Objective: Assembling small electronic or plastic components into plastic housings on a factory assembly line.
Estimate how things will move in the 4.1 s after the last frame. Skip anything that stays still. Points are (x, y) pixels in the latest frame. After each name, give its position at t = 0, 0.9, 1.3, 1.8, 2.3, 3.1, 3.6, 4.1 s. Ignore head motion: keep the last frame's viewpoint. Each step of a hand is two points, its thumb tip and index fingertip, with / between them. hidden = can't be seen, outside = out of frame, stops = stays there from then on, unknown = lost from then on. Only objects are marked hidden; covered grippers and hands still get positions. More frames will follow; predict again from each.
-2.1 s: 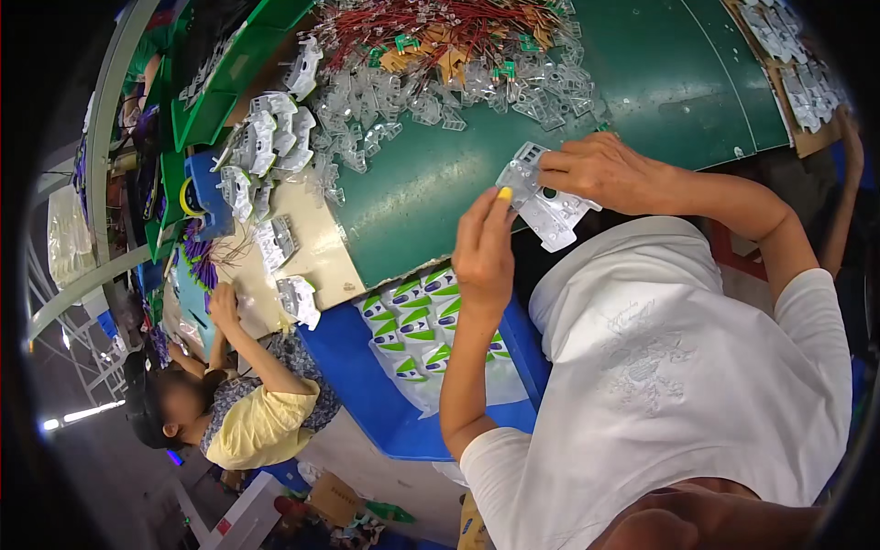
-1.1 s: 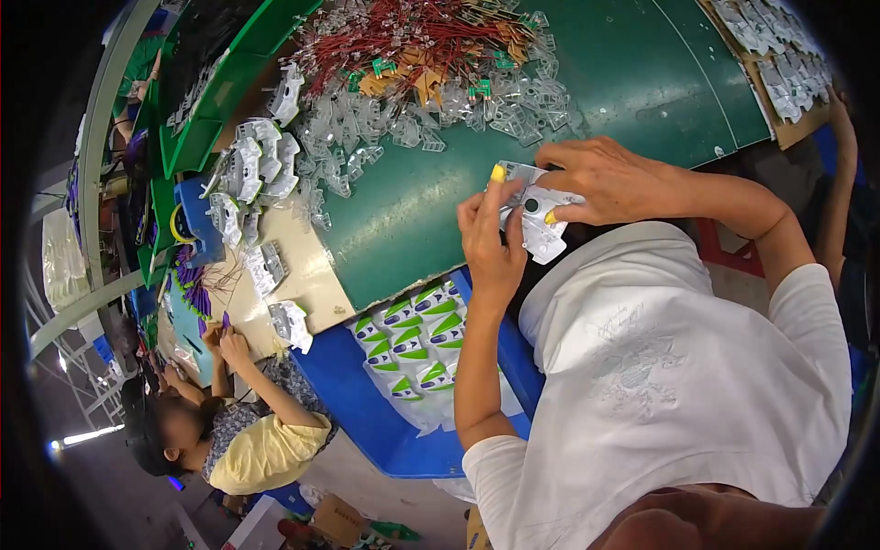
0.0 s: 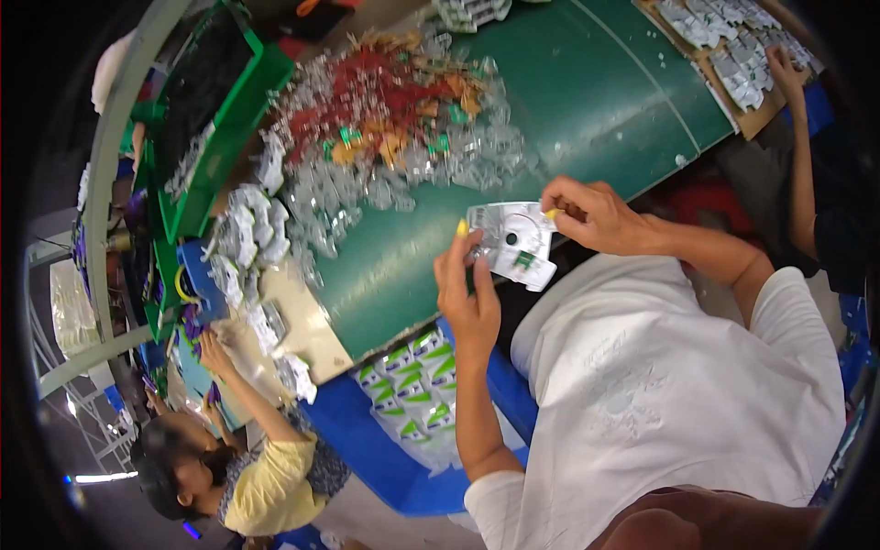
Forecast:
white plastic housing: (514, 242) (607, 85) stops
small circuit board with red wires: (524, 258) (616, 92) stops
small circuit board with red wires: hidden hidden hidden hidden (411, 24) (485, 206) (463, 220) (476, 241)
right hand: (556, 220)/(547, 205) (787, 128)/(790, 107) (818, 132)/(806, 112) (472, 59)/(455, 52) (403, 10)/(396, 21) (530, 181)/(516, 182) (480, 220)/(469, 212) (490, 243)/(482, 247)

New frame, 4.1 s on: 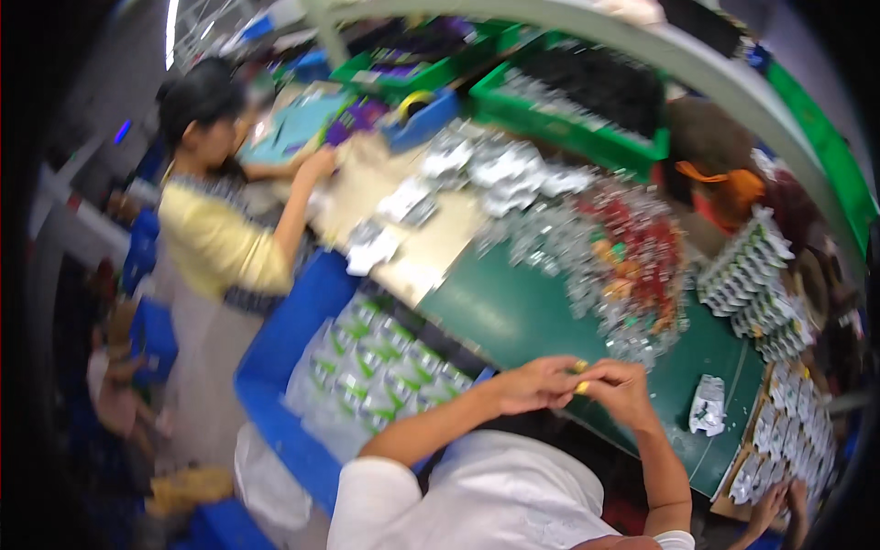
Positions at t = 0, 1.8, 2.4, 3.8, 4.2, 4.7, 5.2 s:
white plastic housing: (371, 247) (553, 379) (556, 381) (569, 380) (570, 384) (577, 387) (717, 405)
clear plastic cover: hidden (515, 267) (507, 320) (564, 357) (564, 359) (569, 362) (711, 388)
small circuit board with red wires: (580, 377) hidden hidden (585, 387) (555, 391) (557, 393) (697, 418)
left hand: (571, 380)/(585, 372) (505, 279)/(507, 257) (498, 342)/(511, 328) (548, 380)/(579, 349) (546, 381)/(573, 350) (544, 375)/(574, 349) (551, 366)/(558, 355)
right hand: (583, 386)/(578, 382) (574, 391)/(564, 374) (573, 390)/(568, 378) (589, 400)/(586, 385) (568, 420)/(566, 407) (593, 409)/(601, 394) (720, 438)/(724, 434)

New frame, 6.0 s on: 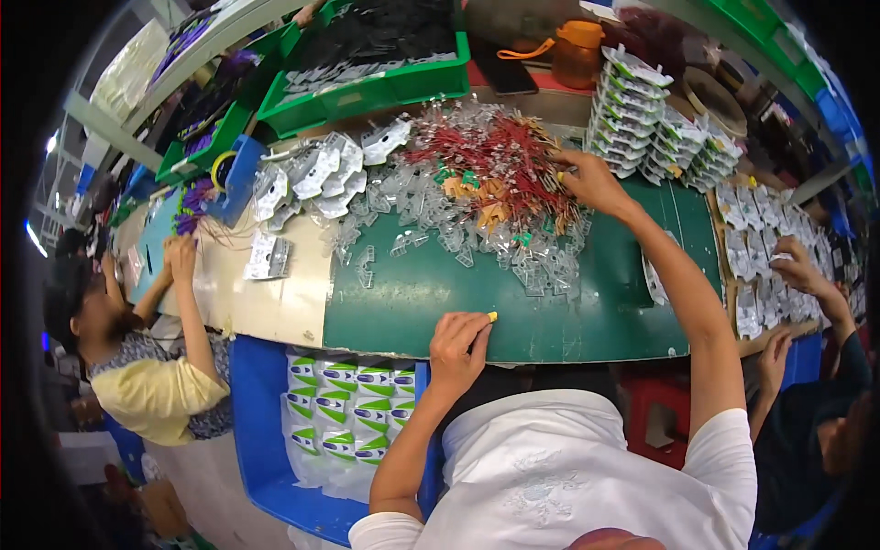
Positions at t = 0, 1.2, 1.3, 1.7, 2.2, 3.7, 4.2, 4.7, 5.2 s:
white plastic housing: (268, 256) (268, 256) (268, 256) (268, 256) (268, 256) (475, 323) (473, 332) (477, 334) (482, 335)
clear plastic cover: (366, 257) (366, 257) (366, 257) (366, 257) (366, 257) (366, 257) (369, 263) (387, 291) (469, 308)
small circuit board with red wires: (555, 175) (530, 313) (530, 314) (520, 315) (505, 321) hidden hidden hidden hidden
left hand: (485, 326)/(486, 317) (486, 312)/(494, 294) (490, 311)/(495, 296) (504, 319)/(503, 308) (503, 330)/(497, 310) (484, 363)/(478, 341) (373, 274)/(362, 266) (401, 309)/(395, 292) (463, 342)/(471, 322)
right hand: (568, 173)/(557, 157) (570, 325)/(564, 322) (570, 328)/(563, 324) (534, 318)/(524, 313) (521, 329)/(515, 321) (497, 323)/(495, 313) (504, 326)/(490, 317) stops

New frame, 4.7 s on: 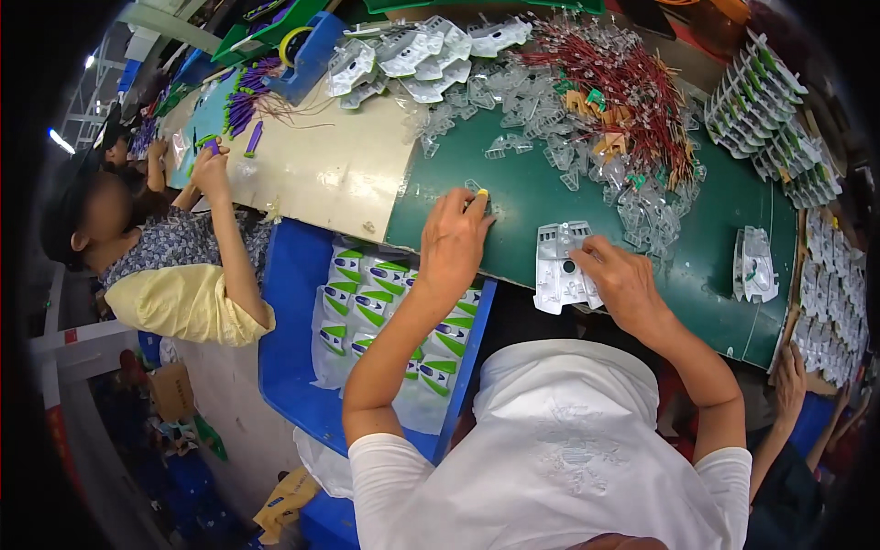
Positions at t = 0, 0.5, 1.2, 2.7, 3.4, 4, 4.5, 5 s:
white plastic housing: (565, 267) (571, 269) (576, 269) (680, 267) (767, 264) stops
clear plastic cover: (476, 194) (567, 236) (579, 237) (679, 231) hidden hidden hidden hidden
small circuit board with red wires: hidden hidden hidden (676, 282) (724, 277) (763, 272) stops
small circuit board with red wires: hidden hidden hidden hidden hidden (681, 159) (655, 222) (626, 259)
left hand: (485, 218)/(482, 198) (547, 271)/(561, 251) (558, 266)/(566, 228) (537, 243)/(546, 218) (563, 251)/(567, 236) (564, 253)/(569, 240) (572, 250)/(577, 230) (604, 258)/(609, 242)
right hand: (595, 273)/(581, 254) (592, 272)/(581, 254) (593, 285)/(593, 258) (718, 295)/(725, 283) (726, 235)/(727, 220) (691, 160)/(685, 155) (673, 239)/(668, 232) (646, 278)/(640, 260)

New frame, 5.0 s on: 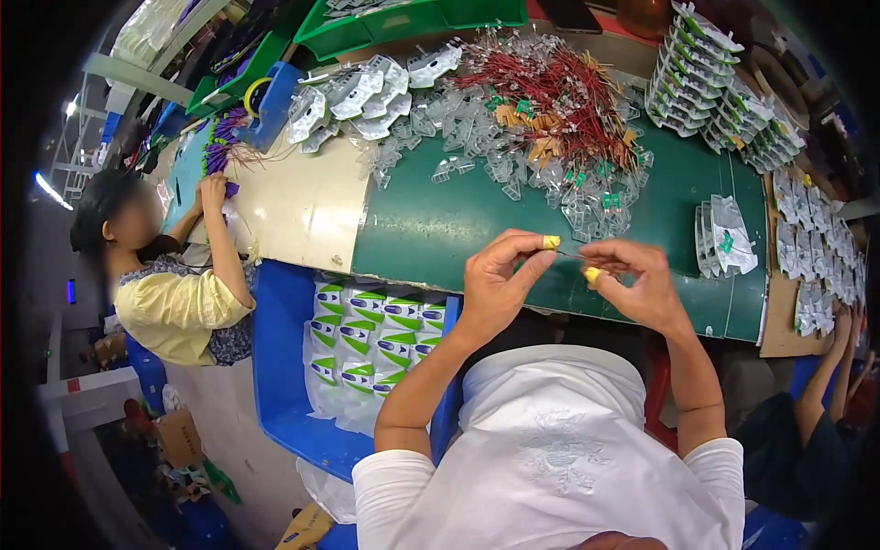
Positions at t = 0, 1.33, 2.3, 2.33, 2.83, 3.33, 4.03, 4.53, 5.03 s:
white plastic housing: (355, 89) (327, 107) (488, 262) (488, 262) (503, 269) (506, 269) stops
clear plastic cover: (444, 170) (444, 170) (464, 164) (463, 164) (477, 175) (483, 230) (514, 239) stops
small circuit board with red wires: (572, 256) (560, 236) hidden hidden hidden hidden hidden (569, 288) (509, 292)
left hand: (549, 259)/(551, 242) (361, 110)/(362, 105) (457, 194)/(454, 175) (455, 189)/(451, 168) (467, 194)/(459, 168) (469, 265)/(475, 243) (505, 276)/(503, 254) (506, 274)/(519, 228) (495, 272)/(508, 223)
right hand: (596, 271)/(587, 255) (568, 245)/(567, 240) (522, 257)/(511, 249) (522, 258)/(508, 249) (540, 273)/(522, 257) (545, 272)/(525, 257) (537, 270)/(539, 255) (557, 282)/(538, 270) (545, 304)/(530, 290)

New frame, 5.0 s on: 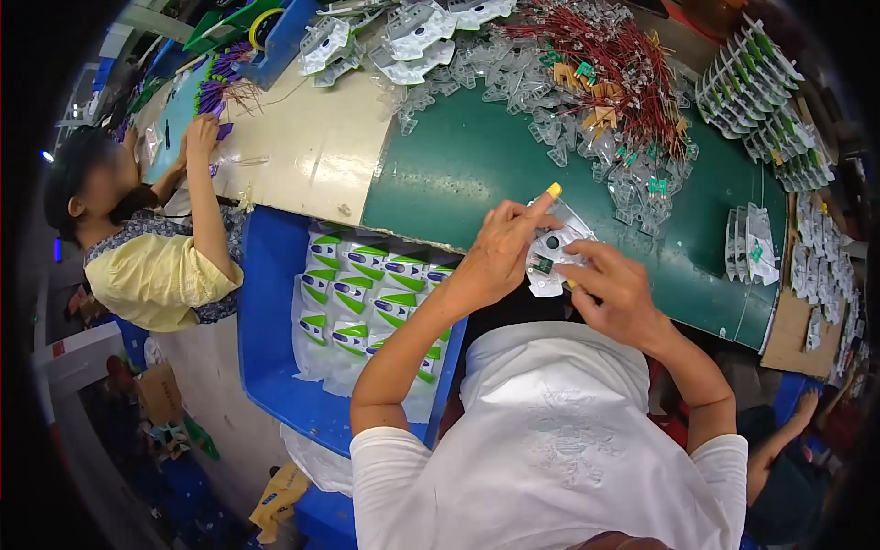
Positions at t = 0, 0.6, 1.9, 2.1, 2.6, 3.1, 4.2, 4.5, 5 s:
white plastic housing: (555, 247) (637, 246) (773, 245) stops
white plastic housing: (418, 30) (418, 30) (418, 30) (418, 30) (418, 30) (418, 30) (476, 75) (531, 223) (523, 234)
clear plastic cover: (553, 212) (617, 208) hidden hidden hidden hidden hidden hidden hidden
small circuit board with red wires: (543, 265) (628, 271) hidden hidden hidden hidden hidden hidden hidden
small circuit board with red wires: hidden hidden (661, 168) (625, 213) (597, 232) (585, 218) (626, 219) (566, 221) (534, 226)
left hand: (527, 241)/(554, 190) (525, 231)/(536, 196) (556, 236)/(561, 222) (560, 226)/(563, 203) (567, 219)/(571, 205) (575, 229)/(575, 205) (467, 117)/(468, 105) (519, 270)/(525, 250) (435, 133)/(419, 122)
right hand: (579, 283)/(569, 266) (682, 274)/(690, 263) (667, 188)/(658, 178) (647, 221)/(637, 214) (632, 257)/(621, 250) (600, 233)/(598, 221) (627, 229)/(626, 224) (578, 232)/(577, 221) (547, 234)/(541, 223)

